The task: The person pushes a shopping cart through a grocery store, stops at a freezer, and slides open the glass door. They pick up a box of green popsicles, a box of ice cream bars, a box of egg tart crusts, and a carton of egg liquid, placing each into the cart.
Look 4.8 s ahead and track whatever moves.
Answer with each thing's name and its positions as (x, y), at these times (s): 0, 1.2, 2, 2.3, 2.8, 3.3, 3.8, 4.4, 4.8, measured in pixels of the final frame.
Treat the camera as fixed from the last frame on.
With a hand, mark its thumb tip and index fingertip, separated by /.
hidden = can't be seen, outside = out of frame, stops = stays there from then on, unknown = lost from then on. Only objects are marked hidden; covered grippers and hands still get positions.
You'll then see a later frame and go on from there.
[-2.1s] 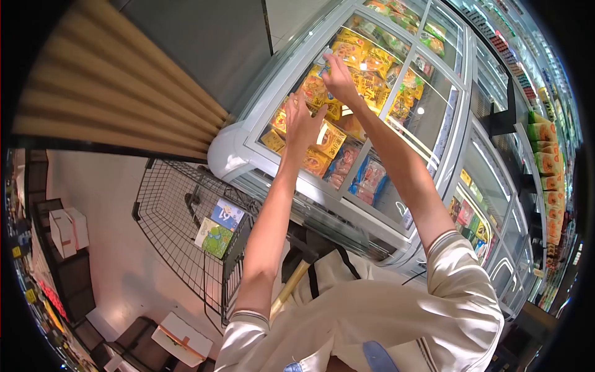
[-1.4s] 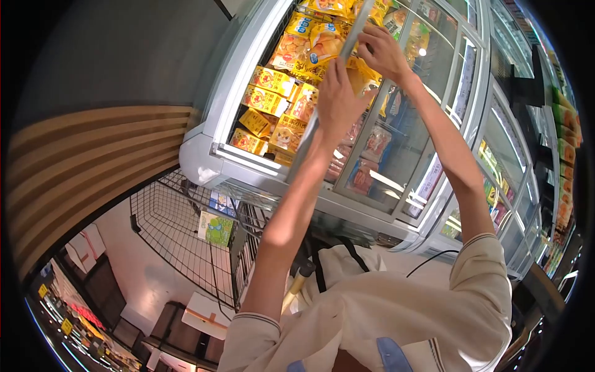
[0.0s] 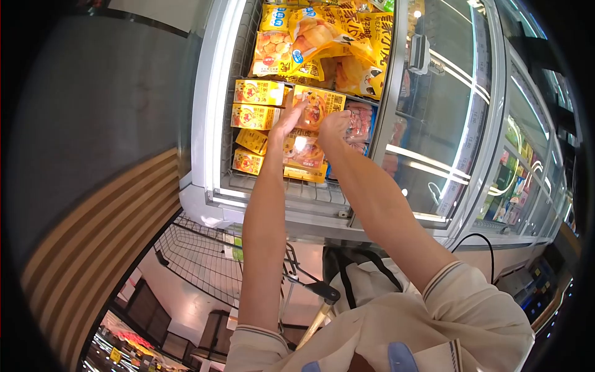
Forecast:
yellow box of egg tart crusts: (317, 110) (382, 348) (397, 327) (378, 315) (372, 315) (372, 316) (373, 312) (372, 317) (360, 331)
left hand: (309, 100)/(295, 96) (363, 352)/(344, 333) (380, 343)/(367, 320) (366, 341)/(357, 314) (359, 337)/(353, 314) (359, 339)/(353, 313) (358, 335)/(351, 309) (357, 333)/(346, 309) (344, 353)/(344, 318)
right hand: (349, 113)/(342, 118) (426, 341)/(403, 331) (449, 298)/(414, 287) (406, 297)/(390, 263) (396, 300)/(380, 272) (396, 299)/(381, 270) (399, 300)/(385, 267) (402, 318)/(388, 274) (412, 320)/(388, 273)

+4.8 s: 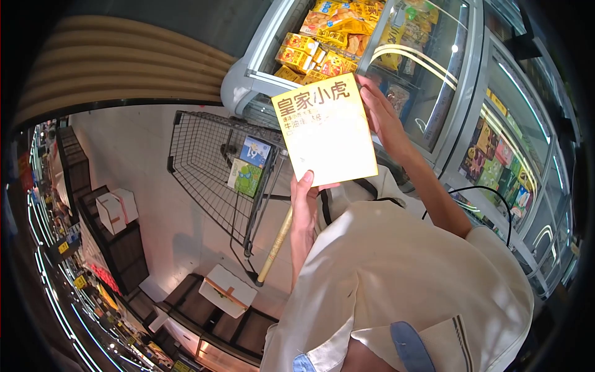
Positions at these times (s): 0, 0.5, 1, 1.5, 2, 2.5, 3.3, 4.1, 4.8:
yellow box of egg tart crusts: (326, 130) (319, 129) (328, 131) (314, 141) (250, 164) (235, 170) (235, 182) (239, 184) (239, 184)
left hand: (307, 171)/(317, 154) (307, 169)/(306, 152) (320, 173)/(305, 155) (300, 176)/(278, 153) (229, 201)/(216, 188) (220, 184)/(221, 180) (223, 177)/(219, 177) (298, 47)/(285, 48) (302, 52)/(286, 56)
right hand: (366, 89)/(351, 79) (356, 103)/(342, 102) (344, 119)/(337, 108) (316, 137)/(316, 119) (229, 166)/(235, 154) (220, 166)/(226, 163) (235, 174)/(236, 169) (313, 64)/(319, 63) (317, 57)/(324, 64)

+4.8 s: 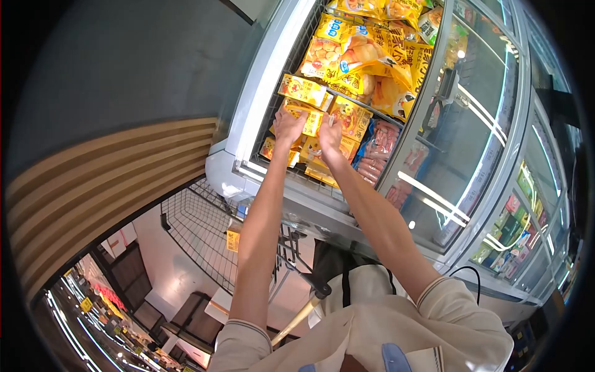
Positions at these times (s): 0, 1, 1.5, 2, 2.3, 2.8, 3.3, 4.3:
yellow carton of egg liquid: (301, 118) (315, 346) (337, 356) (354, 363) (347, 361) (324, 364) (324, 338) (352, 278)
left hand: (307, 111)/(284, 110) outside outside outside outside outside outside/(304, 360) (371, 310)/(353, 287)
right hand: (326, 113)/(333, 119) outside outside outside outside outside outside (405, 303)/(369, 275)

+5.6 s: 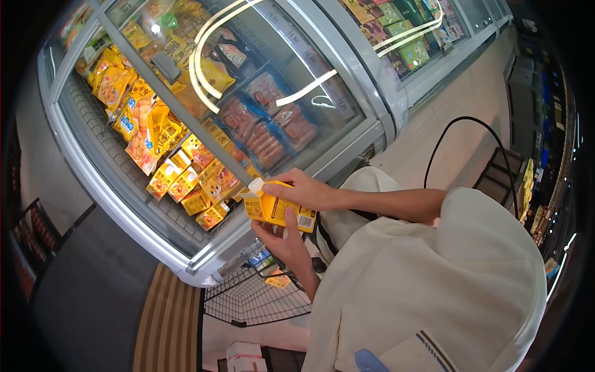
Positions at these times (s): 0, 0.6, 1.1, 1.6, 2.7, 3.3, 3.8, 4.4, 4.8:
yellow carton of egg liquid: (280, 206) (282, 201) (285, 203) (290, 208) (292, 204) (292, 204) (305, 231) (322, 293) (316, 328)
left hand: (287, 209)/(260, 209) (292, 207)/(264, 206) (294, 209)/(264, 209) (298, 210)/(272, 210) (300, 208)/(283, 208) (300, 207)/(282, 208) (322, 228)/(285, 235) (320, 300)/(300, 299) (319, 334)/(302, 336)
right hand: (263, 187)/(264, 198) (271, 173)/(270, 197) (270, 180)/(274, 201) (280, 187)/(283, 203) (283, 188)/(272, 198) (282, 183)/(276, 200) (289, 218)/(285, 221) (307, 304)/(297, 285) (298, 335)/(292, 322)

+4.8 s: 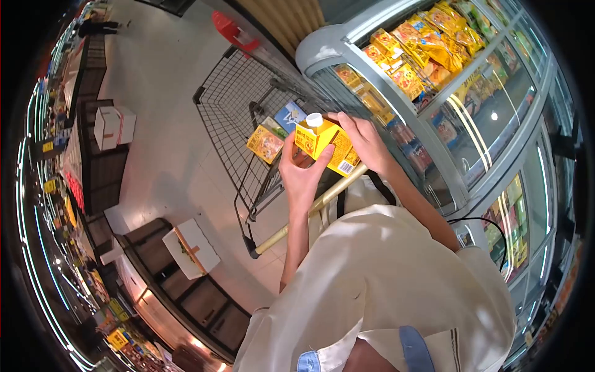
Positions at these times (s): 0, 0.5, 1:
yellow carton of egg liquid: (327, 144) (243, 118) (279, 117)
left hand: (328, 145)/(304, 129) (238, 115)/(230, 114) (273, 109)/(272, 113)
right hand: (340, 115)/(329, 118) (252, 123)/(257, 107) (280, 121)/(288, 113)

